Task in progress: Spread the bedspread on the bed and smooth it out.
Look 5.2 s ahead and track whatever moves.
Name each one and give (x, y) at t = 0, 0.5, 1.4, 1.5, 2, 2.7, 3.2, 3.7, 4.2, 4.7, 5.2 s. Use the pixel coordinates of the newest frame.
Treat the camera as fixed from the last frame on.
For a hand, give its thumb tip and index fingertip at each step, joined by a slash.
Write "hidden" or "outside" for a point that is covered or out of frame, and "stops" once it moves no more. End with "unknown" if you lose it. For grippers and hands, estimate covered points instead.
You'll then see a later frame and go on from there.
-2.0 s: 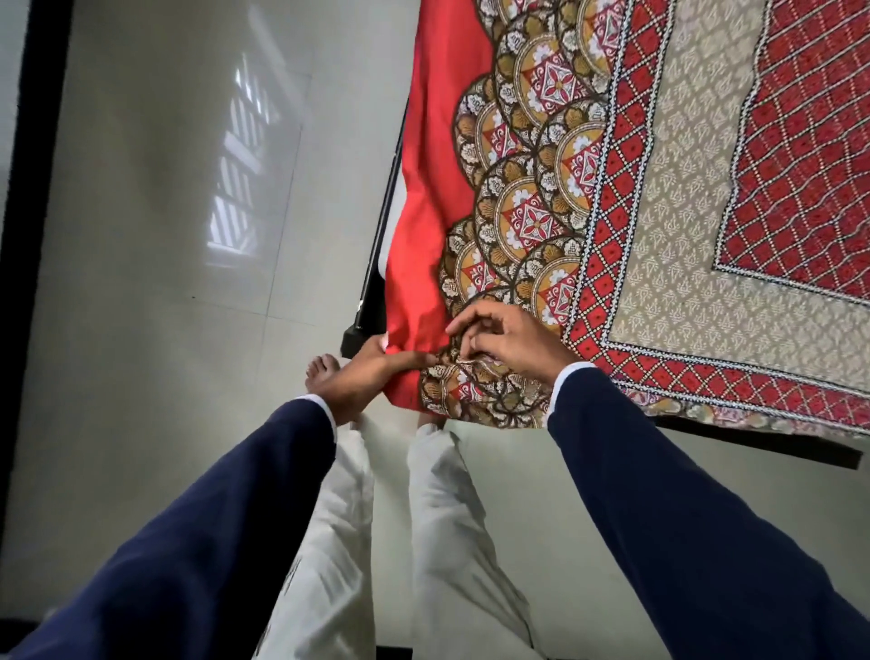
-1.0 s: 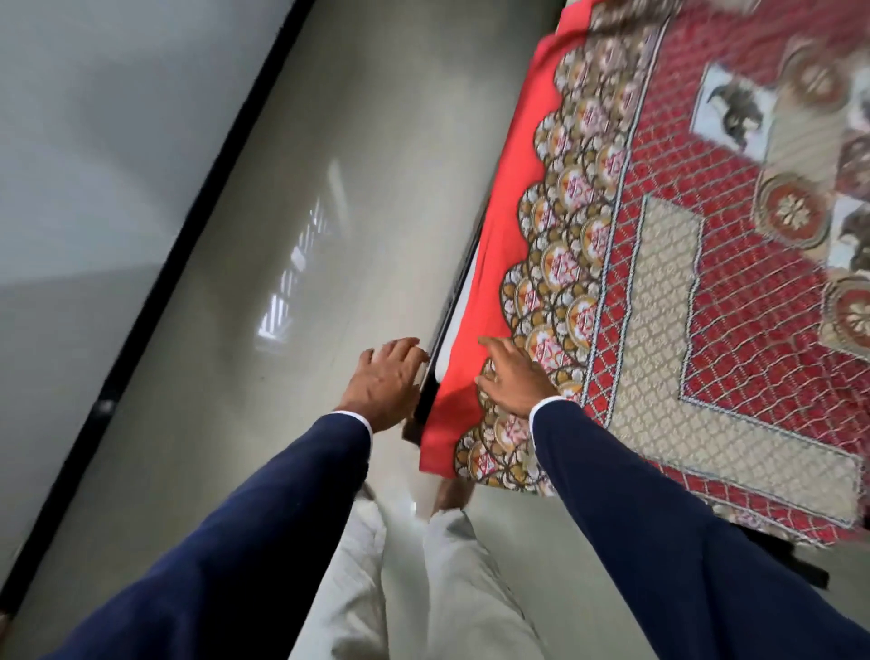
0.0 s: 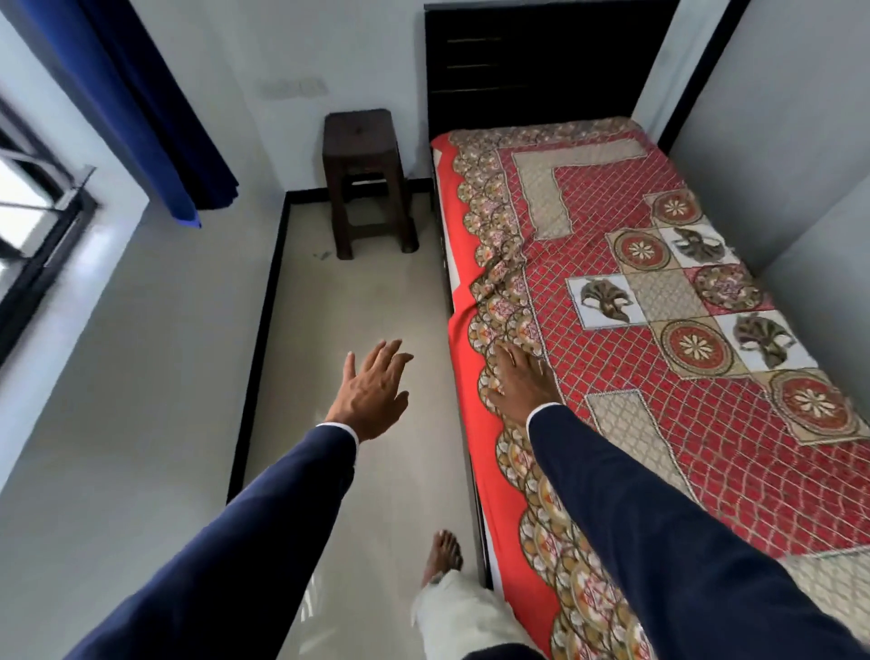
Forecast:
red patterned bedspread: (652, 327) (652, 327) (652, 327) (652, 327) (534, 245) (524, 219) (508, 185) (505, 155) (513, 145) (503, 157) (508, 138)
left hand: (403, 392)/(406, 355) (415, 237)/(421, 214) (446, 209)/(462, 211) (443, 216)/(463, 220) (455, 224)/(467, 223) (428, 209)/(431, 219) (443, 164)/(438, 171) (451, 148)/(451, 161) (447, 126)/(447, 126) (421, 137)/(421, 136) (430, 135)/(425, 132)
right hand: (489, 392)/(497, 348) (480, 267)/(491, 238) (453, 255)/(477, 253) (448, 259)/(472, 259) (451, 254)/(474, 256) (426, 241)/(424, 242) (436, 190)/(453, 183) (450, 167)/(449, 163) (442, 168)/(445, 164) (428, 178)/(430, 179) (466, 143)/(464, 142)

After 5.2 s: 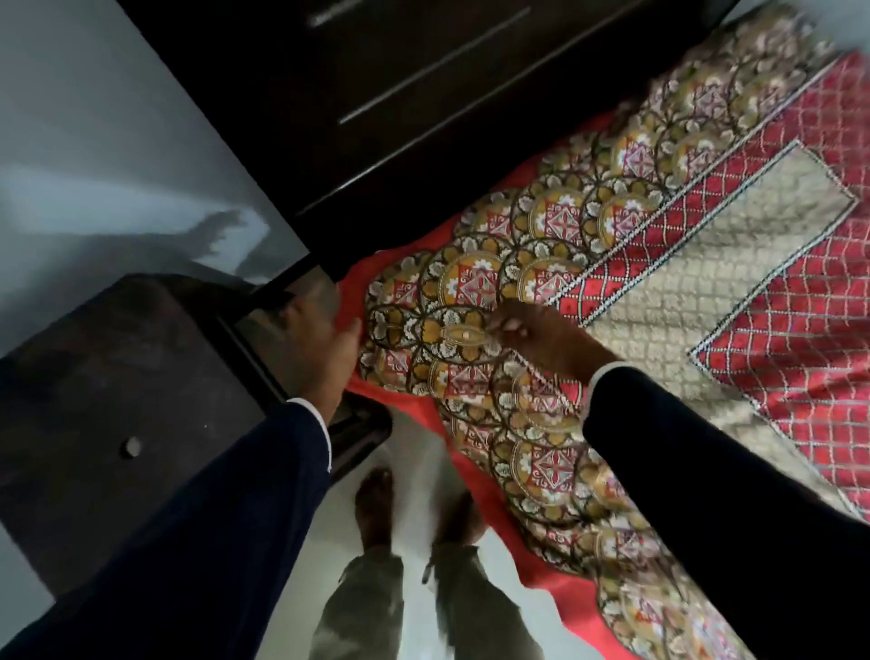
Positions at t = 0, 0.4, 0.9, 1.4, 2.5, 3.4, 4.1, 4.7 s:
red patterned bedspread: (652, 313) (650, 291) (630, 295) (660, 310) (702, 277) (714, 255) (707, 255) (685, 279)
left hand: (360, 321)/(328, 300) (405, 280)/(399, 270) (401, 234)/(400, 223) (452, 273)/(454, 231) (666, 153)/(681, 102) (662, 164)/(687, 122) (665, 161)/(680, 129) (658, 167)/(683, 129)
right hand: (504, 337)/(494, 329) (512, 208)/(511, 186) (533, 151)/(540, 132) (607, 199)/(603, 174) (744, 64)/(736, 81) outside outside (755, 65)/(784, 34)

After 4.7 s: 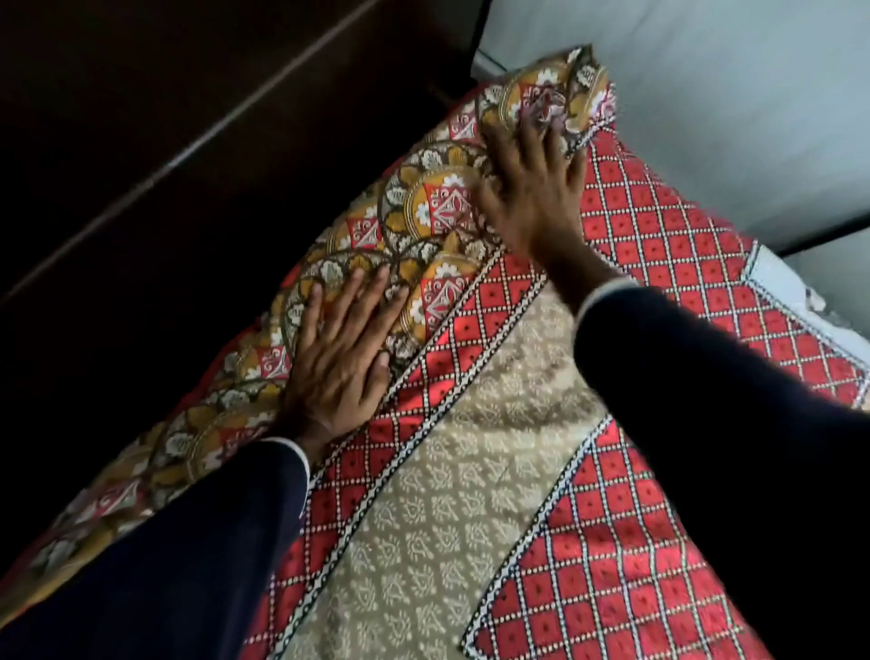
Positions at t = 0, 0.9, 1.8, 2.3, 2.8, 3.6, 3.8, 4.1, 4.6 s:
red patterned bedspread: (517, 422) outside outside outside outside outside outside outside outside
left hand: (382, 349)/(398, 288) outside outside outside outside outside outside outside outside
right hand: (475, 171)/(504, 117) outside outside outside outside outside outside outside outside

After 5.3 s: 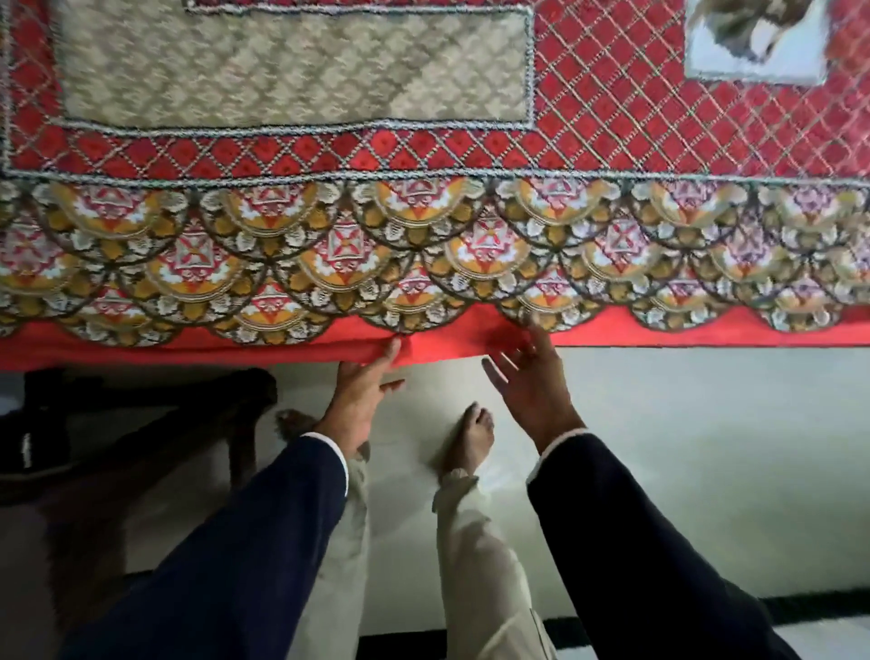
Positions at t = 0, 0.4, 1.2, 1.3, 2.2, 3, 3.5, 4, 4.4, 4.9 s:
red patterned bedspread: (462, 163) (511, 177) (622, 158) (642, 155) outside outside outside outside outside outside
left hand: (398, 339)/(391, 334) (406, 343)/(415, 363) (568, 348)/(661, 310) (579, 349)/(673, 321) (774, 341)/(794, 351) outside outside outside outside outside
right hand: (526, 320)/(512, 320) (583, 353)/(577, 344) (712, 332)/(670, 324) (741, 323)/(700, 319) (826, 391)/(819, 387) outside outside outside outside outside

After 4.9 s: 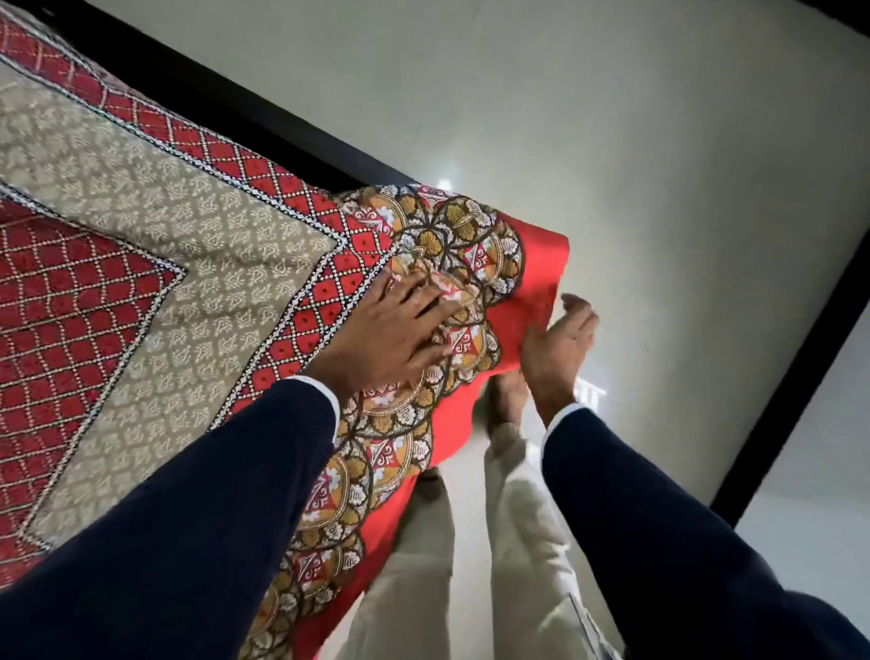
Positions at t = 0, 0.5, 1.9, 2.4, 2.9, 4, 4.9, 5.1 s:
red patterned bedspread: (204, 327) (197, 322) (215, 313) (206, 308) (212, 322) (187, 333) (202, 322) (190, 323)
left hand: (448, 344)/(451, 298) (459, 291)/(435, 283) (490, 322)/(464, 322) (478, 313)/(488, 323) (479, 315)/(461, 323) (481, 314)/(494, 304) (478, 301)/(471, 295) (475, 288)/(465, 283)
right hand: (536, 327)/(559, 308) (461, 296)/(451, 286) unknown

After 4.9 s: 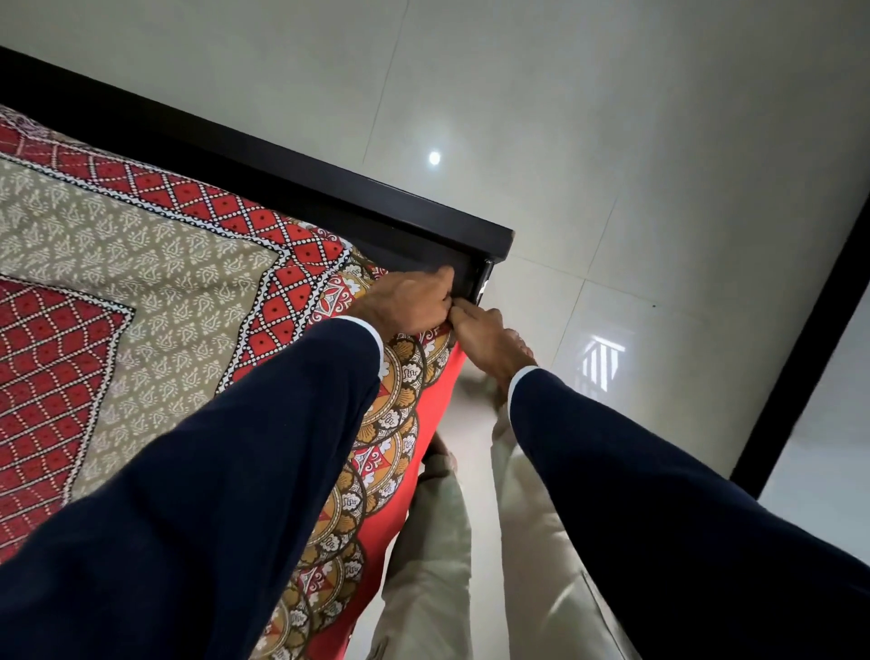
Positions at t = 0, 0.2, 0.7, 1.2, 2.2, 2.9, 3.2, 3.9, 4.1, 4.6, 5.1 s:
red patterned bedspread: (177, 354) (163, 356) (106, 353) (94, 344) (123, 333) (69, 399) (85, 428) (43, 447) (43, 447) (53, 403) (40, 364)
left hand: (446, 293)/(439, 287) (438, 281)/(429, 276) (278, 250)/(267, 237) (262, 265)/(264, 244) (273, 223)/(262, 230) (160, 210)/(113, 178) (164, 205)/(75, 187) (130, 227)/(60, 164) (139, 233)/(71, 171) outside outside
right hand: (454, 310)/(453, 313) (454, 309)/(453, 316) (364, 242)/(358, 232) (319, 202)/(323, 202) (302, 254)/(297, 273) (225, 230)/(241, 231) (230, 237)/(227, 229) (120, 45)/(102, 61) (40, 41)/(28, 58) outside outside

